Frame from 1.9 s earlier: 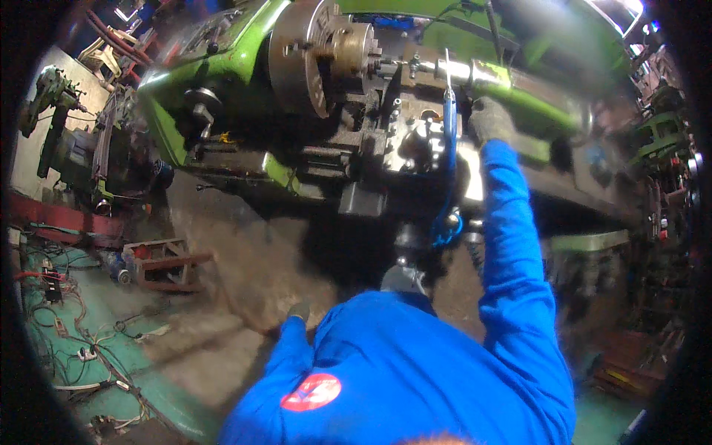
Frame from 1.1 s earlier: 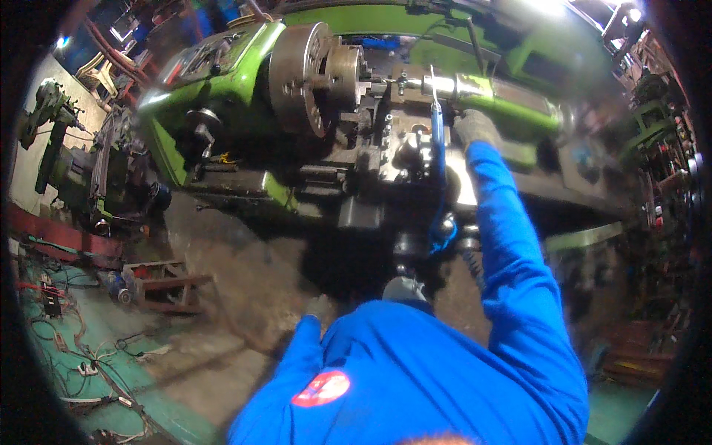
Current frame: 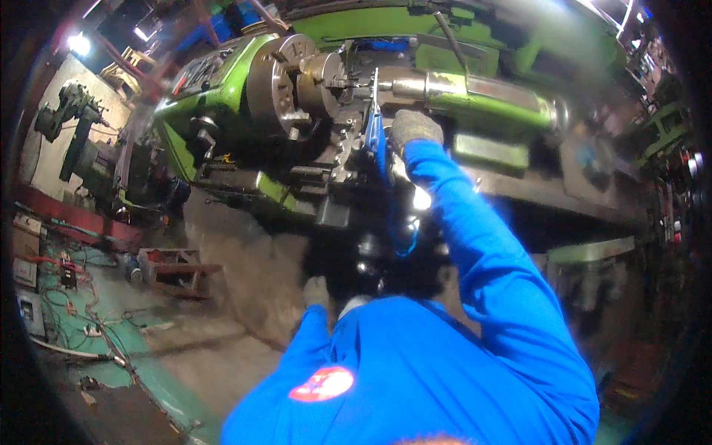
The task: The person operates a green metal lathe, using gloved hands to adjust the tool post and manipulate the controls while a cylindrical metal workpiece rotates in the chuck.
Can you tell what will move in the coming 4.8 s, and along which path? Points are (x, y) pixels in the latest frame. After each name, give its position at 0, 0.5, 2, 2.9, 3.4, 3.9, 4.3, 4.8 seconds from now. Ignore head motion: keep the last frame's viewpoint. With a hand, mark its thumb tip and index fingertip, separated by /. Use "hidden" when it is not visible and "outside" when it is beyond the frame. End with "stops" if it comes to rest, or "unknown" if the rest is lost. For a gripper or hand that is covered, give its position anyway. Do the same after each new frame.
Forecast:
left hand: (323, 280)/(319, 279) (312, 289)/(311, 285) (308, 285)/(311, 282) (310, 282)/(309, 282) (309, 282)/(310, 282) (310, 279)/(311, 281) (312, 279)/(312, 281) (318, 281)/(319, 279)
right hand: (397, 131)/(400, 126) (401, 127)/(404, 123) (428, 118)/(440, 120) (425, 119)/(438, 122) (427, 119)/(439, 121) (424, 119)/(440, 123) (427, 119)/(440, 122) (429, 124)/(441, 124)

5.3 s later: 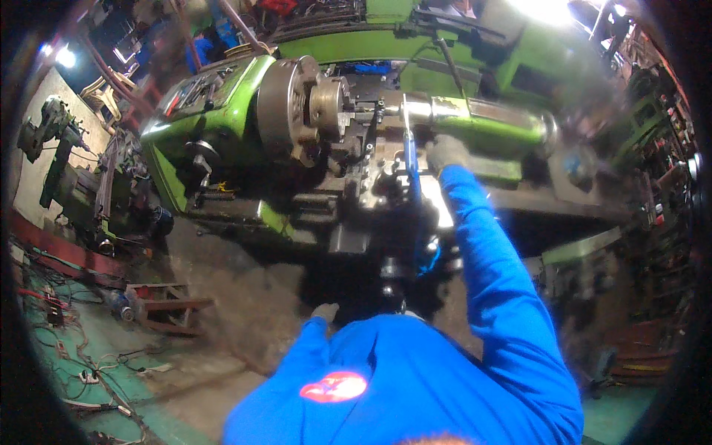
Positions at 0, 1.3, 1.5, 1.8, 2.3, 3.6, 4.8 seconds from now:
blue air blow gun: (409, 149) (409, 149) (409, 149) (409, 149) (409, 149) (412, 152) (459, 112)
bent metal lathe control lever with black knob: (284, 228) (284, 228) (284, 228) (284, 228) (284, 228) (283, 232) (293, 245)
left hand: (337, 307)/(336, 308) (339, 305)/(338, 307) (340, 299)/(340, 300) (342, 300)/(342, 301) (344, 300)/(342, 302) (295, 241)/(288, 237) (315, 272)/(305, 267)
right hand: (430, 143)/(438, 142) (423, 144)/(429, 146) (427, 146)/(432, 148) (427, 146)/(434, 149) (427, 147)/(434, 149) (401, 186)/(427, 158) (454, 121)/(457, 112)

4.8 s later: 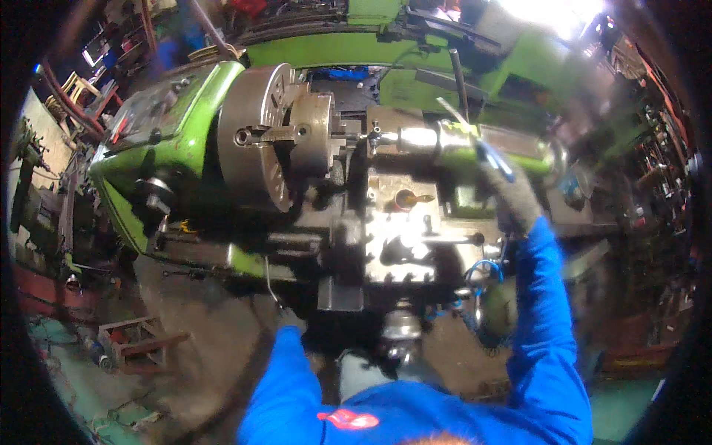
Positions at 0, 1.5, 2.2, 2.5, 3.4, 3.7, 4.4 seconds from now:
blue air blow gun: (491, 156) (381, 158) stops
bent metal lathe control lever with black knob: (269, 284) (288, 301) stops
left hand: (296, 312)/(285, 307) (401, 238)/(398, 217) stops
right hand: (480, 164)/(478, 148) (376, 168)/(380, 155) stops

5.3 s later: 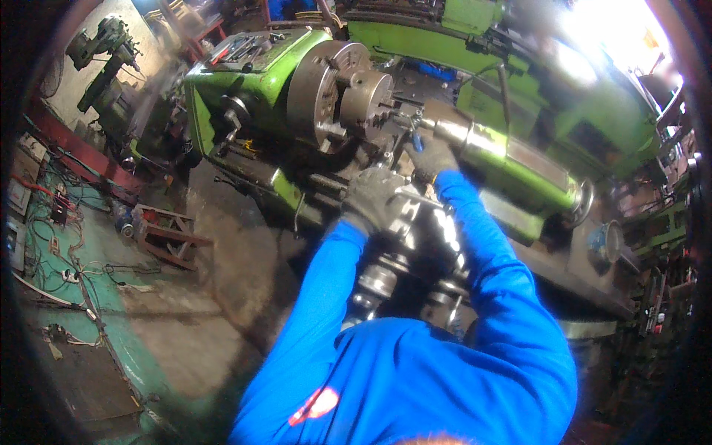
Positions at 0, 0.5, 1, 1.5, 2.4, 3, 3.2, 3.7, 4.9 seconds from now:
blue air blow gun: (417, 141) (414, 142) (413, 141) (417, 142) (416, 142) (433, 130) (439, 128) (442, 135) (408, 141)
right hand: (406, 144)/(420, 139) (403, 144)/(419, 142) (399, 142)/(417, 141) (406, 145)/(420, 139) (404, 144)/(419, 140) (419, 128)/(420, 137) (424, 119)/(422, 133) (428, 114)/(424, 126) (401, 149)/(416, 141)

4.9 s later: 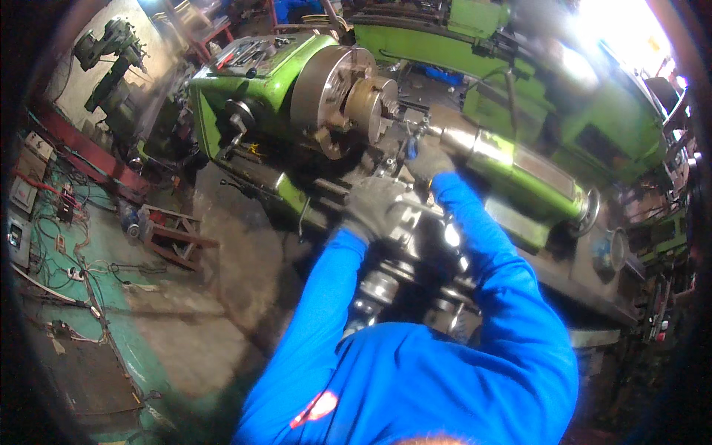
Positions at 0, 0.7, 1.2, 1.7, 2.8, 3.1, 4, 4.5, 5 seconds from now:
blue air blow gun: (412, 147) (409, 151) (404, 152) (412, 148) (416, 174) (433, 187) stops
left hand: (404, 205)/(405, 186) (405, 203)/(402, 190) (402, 203)/(401, 190) (404, 202)/(404, 188) (315, 231)/(306, 232) (315, 240)/(314, 242) (304, 210)/(294, 215) (309, 211)/(297, 212) (307, 221)/(298, 212)
right hand: (404, 156)/(419, 148) (409, 163)/(418, 146) (411, 162)/(417, 151) (413, 158)/(419, 143) (427, 212)/(458, 177) (477, 180)/(497, 176) (449, 187)/(466, 178) (446, 188)/(465, 177) (441, 186)/(459, 175)

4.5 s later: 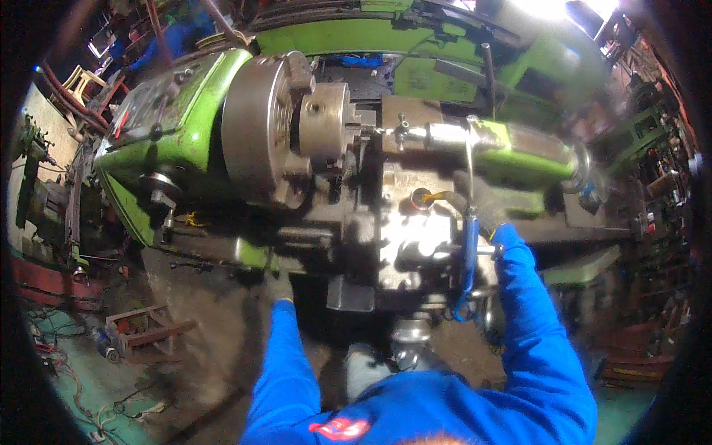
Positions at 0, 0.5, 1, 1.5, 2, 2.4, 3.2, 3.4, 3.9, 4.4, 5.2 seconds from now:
small yellow-handled brush: (435, 197) (432, 198) (418, 201) (423, 194) (430, 186) (434, 181) (402, 114) (407, 114) (403, 115) (392, 128) (383, 128)
left hand: (283, 266)/(269, 269) (284, 275)/(270, 268) (299, 303)/(286, 293) (313, 260)/(304, 248) (388, 190)/(390, 175) (286, 279)/(280, 282) (272, 278)/(275, 280) (293, 316)/(287, 322) (318, 338)/(307, 343) (327, 346)/(315, 343) (317, 327)/(311, 321)
right hand: (447, 197)/(459, 175) (441, 196)/(451, 174) (440, 197)/(446, 173) (436, 190)/(441, 188) (436, 195)/(438, 192) (455, 185)/(452, 176) (421, 107)/(418, 107) (427, 108)/(423, 109) (422, 108)/(418, 109) (406, 115)/(408, 110) (400, 129)/(401, 117)

